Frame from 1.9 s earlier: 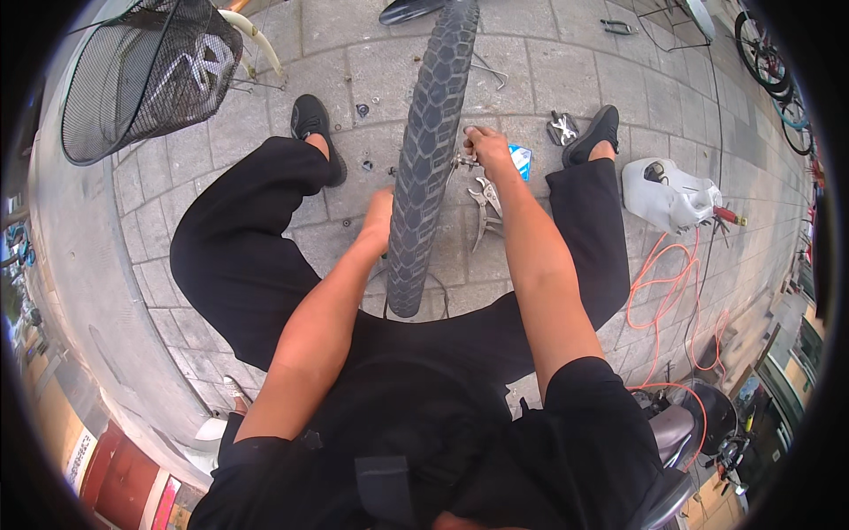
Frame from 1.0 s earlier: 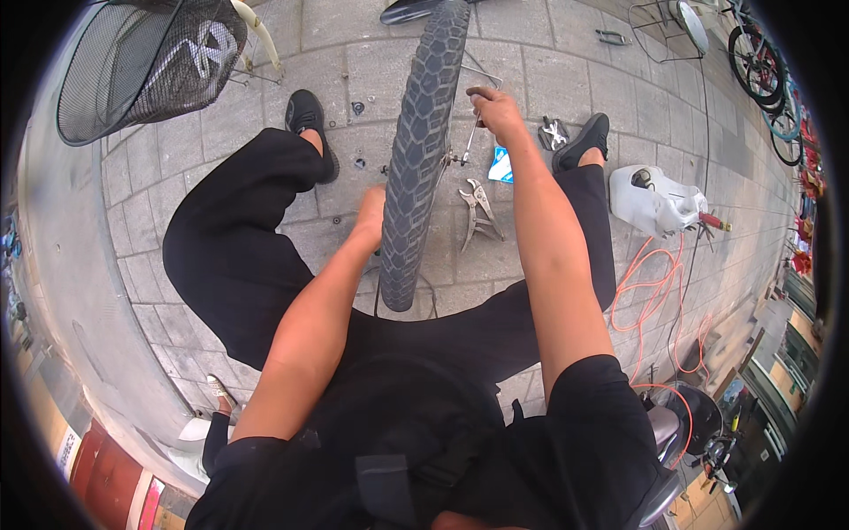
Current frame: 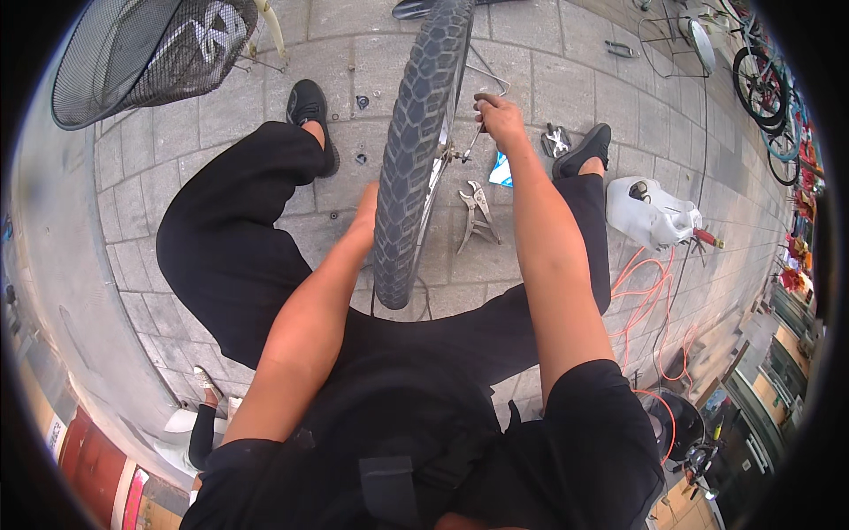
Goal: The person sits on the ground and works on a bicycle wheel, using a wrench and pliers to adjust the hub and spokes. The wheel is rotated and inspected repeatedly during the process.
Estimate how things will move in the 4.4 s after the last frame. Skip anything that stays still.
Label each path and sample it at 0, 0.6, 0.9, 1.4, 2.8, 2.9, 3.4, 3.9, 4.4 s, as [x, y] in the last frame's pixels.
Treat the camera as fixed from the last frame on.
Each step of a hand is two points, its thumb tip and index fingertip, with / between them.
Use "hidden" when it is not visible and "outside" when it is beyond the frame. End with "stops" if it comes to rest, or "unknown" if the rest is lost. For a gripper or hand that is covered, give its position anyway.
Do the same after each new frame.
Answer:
silver combination wrench: [474, 136] [474, 155] [478, 132] [466, 181] [467, 177] [467, 176] [475, 137] [469, 167] [463, 153]
left hand: [407, 198]/[401, 200] [409, 182]/[417, 187] [407, 195]/[411, 196] [410, 193]/[408, 194] [414, 183]/[416, 192] [414, 181]/[416, 191] [412, 187]/[412, 196] [419, 182]/[421, 190] [414, 195]/[409, 200]
right hand: [478, 101]/[474, 98] [476, 156]/[481, 132] [478, 108]/[473, 101] [451, 206]/[469, 181] [466, 217]/[477, 202] [467, 213]/[479, 197] [476, 114]/[473, 112] [460, 184]/[471, 162] [463, 141]/[456, 140]

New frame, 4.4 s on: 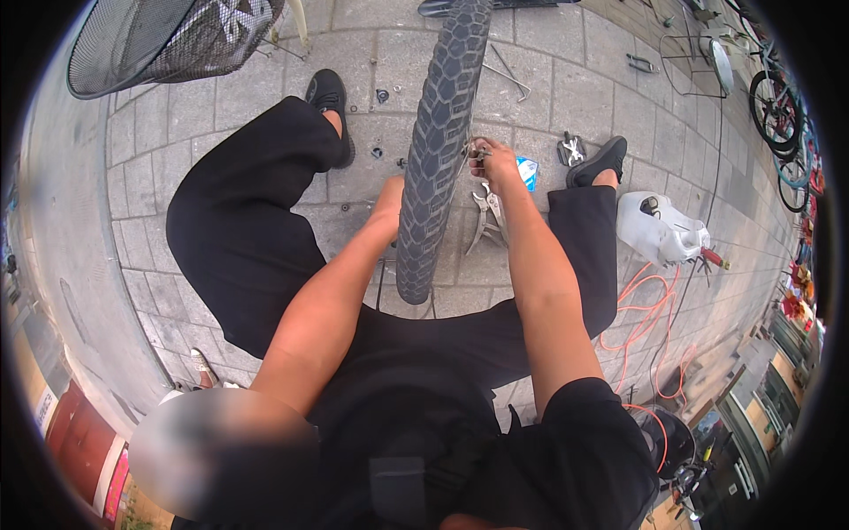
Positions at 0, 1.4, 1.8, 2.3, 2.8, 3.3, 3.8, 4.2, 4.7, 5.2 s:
bicycle wheel with grey tire: [443, 148] [445, 139] [438, 142] [435, 142] [433, 147] [443, 145] [428, 147] [468, 147] [473, 150] [474, 152]
silver combination wrench: [479, 154] [480, 145] [477, 147] [478, 154] [476, 152] [474, 156] [476, 127] hidden hidden hidden
left hand: [428, 192]/[422, 196] [418, 180]/[423, 185] [422, 182]/[423, 189] [431, 176]/[433, 181] [423, 177]/[424, 183] [431, 178]/[435, 186] [426, 183]/[422, 184] [431, 191]/[424, 194] stops
right hand: [479, 141]/[473, 140] [476, 142]/[483, 119] [482, 131]/[476, 131] [471, 158]/[478, 133] [481, 140]/[473, 147] [456, 174]/[480, 187] [474, 89]/[469, 98] [478, 185]/[459, 206] [501, 131]/[508, 156] [480, 156]/[470, 169]

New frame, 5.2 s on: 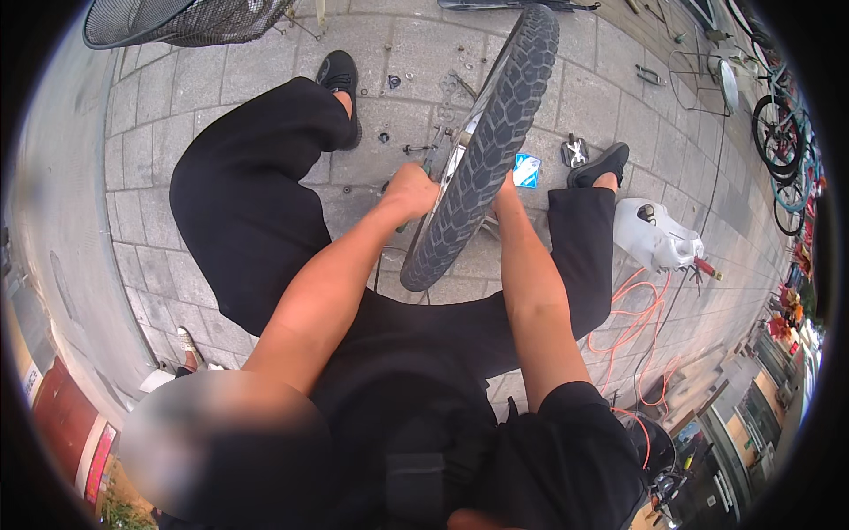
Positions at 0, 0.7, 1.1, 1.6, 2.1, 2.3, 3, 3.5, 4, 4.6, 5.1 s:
bicycle wheel with grey tire: [480, 146] [459, 142] [450, 143] [449, 137] [436, 138] [440, 138] [427, 124] [415, 122] [429, 125] [512, 159] [521, 166]
silver combination wrench: hidden [504, 122] [467, 172] [502, 129] [483, 146] [484, 148] [465, 195] [452, 227] stops
green-handled pliers: [431, 164] hidden hidden hidden hidden hidden [405, 179] [397, 161] [404, 165] [413, 170] [419, 177]
left hand: [433, 181]/[427, 184] [422, 182]/[423, 187] [429, 185]/[423, 185] [434, 176]/[435, 177] [418, 177]/[423, 179] [419, 166]/[427, 170] [419, 178]/[418, 171] [407, 169]/[402, 158] [414, 167]/[408, 164] [424, 184]/[415, 184] [428, 184]/[421, 186]
right hand: [485, 150]/[474, 162] [518, 74]/[522, 92] [466, 174]/[455, 191] [510, 101]/[517, 124] [488, 119]/[481, 127] [493, 119]/[486, 129] [489, 166]/[493, 165] [486, 136]/[473, 156] [486, 139]/[478, 153] [523, 153]/[519, 166] [520, 158]/[521, 173]

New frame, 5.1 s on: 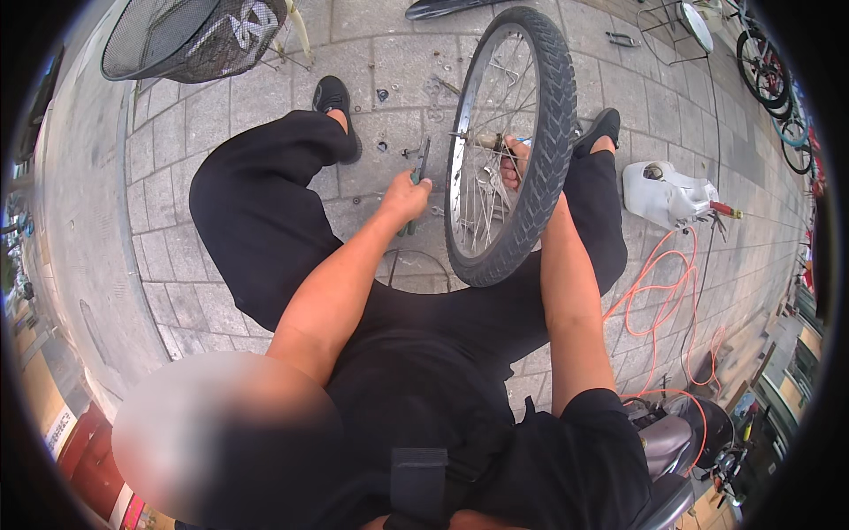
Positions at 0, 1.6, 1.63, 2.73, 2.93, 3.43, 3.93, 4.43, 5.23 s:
bicycle wheel with grey tire: [509, 144] [509, 168] [509, 168] [495, 160] [486, 157] [450, 158] [445, 149] [423, 142] [432, 138]
green-handled pliers: [418, 175] [439, 137] [439, 137] [409, 176] [417, 193] [405, 190] [399, 180] [350, 67] [373, 54]
left hand: [427, 180]/[422, 184] [460, 151]/[453, 147] [460, 151]/[453, 147] [425, 177]/[418, 167] [428, 195]/[427, 190] [415, 201]/[409, 188] [417, 186]/[418, 182] [375, 93]/[365, 79] [410, 82]/[359, 64]
right hand: [507, 137]/[511, 151] [506, 175]/[507, 171] [506, 174]/[506, 171] [496, 171]/[496, 162] [500, 168]/[499, 159] [477, 170]/[479, 168] [474, 158]/[476, 162] [458, 161]/[465, 151] [465, 151]/[464, 156]

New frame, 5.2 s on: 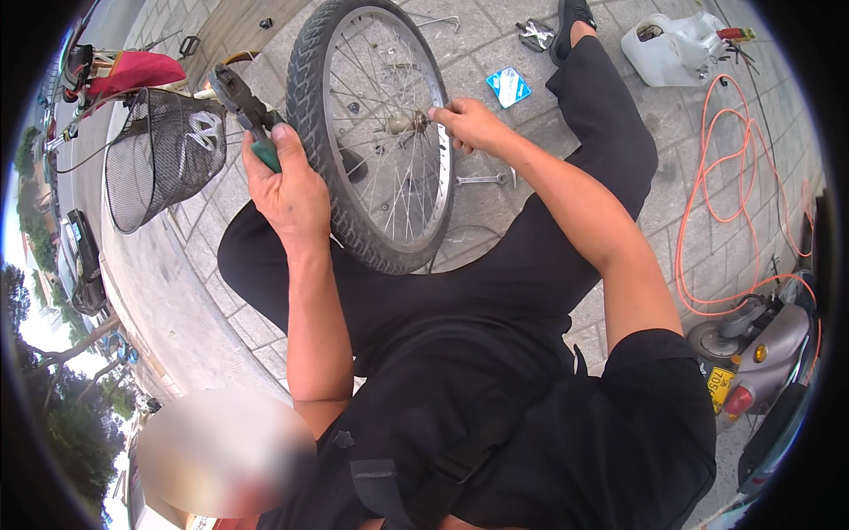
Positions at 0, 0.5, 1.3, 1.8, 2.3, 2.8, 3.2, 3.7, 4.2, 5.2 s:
bicycle wheel with grey tire: [377, 131] [377, 129] [376, 128] [376, 127] [378, 129] [387, 128] [426, 118] [453, 99] [446, 90] outside
green-handled pliers: [252, 119] [253, 116] [251, 115] [252, 115] [254, 113] [265, 112] [329, 139] [405, 179] stops
left hand: [281, 123]/[260, 126] [281, 123]/[273, 118] [281, 119]/[270, 113] [283, 120]/[263, 121] [288, 124]/[274, 118] [307, 111]/[294, 102] [351, 135]/[359, 144] [399, 130]/[400, 141] [393, 83]/[398, 117] [370, 4]/[374, 34]
right hand: [435, 118]/[442, 122] [433, 112]/[440, 113] [435, 121]/[440, 119] [435, 110]/[445, 133] [437, 108]/[446, 129] [447, 108]/[456, 126] [459, 103]/[465, 118] [472, 97]/[468, 99] [454, 79]/[457, 94] outside

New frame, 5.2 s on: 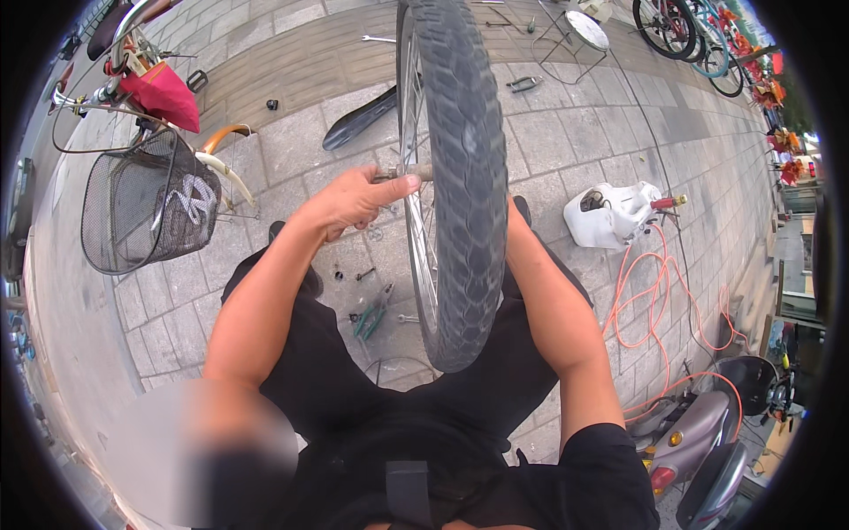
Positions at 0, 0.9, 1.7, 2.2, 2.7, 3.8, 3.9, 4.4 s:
bicycle wheel with grey tire: [451, 175] [469, 148] [470, 149] [467, 151] [466, 152] [462, 154] stops
left hand: [414, 180]/[394, 194] [385, 196]/[373, 190] stops
right hand: [455, 156]/[452, 178] [453, 141]/[450, 160] [453, 141]/[446, 158] [445, 142]/[433, 162] [455, 142]/[453, 165] [451, 143]/[443, 162] stops

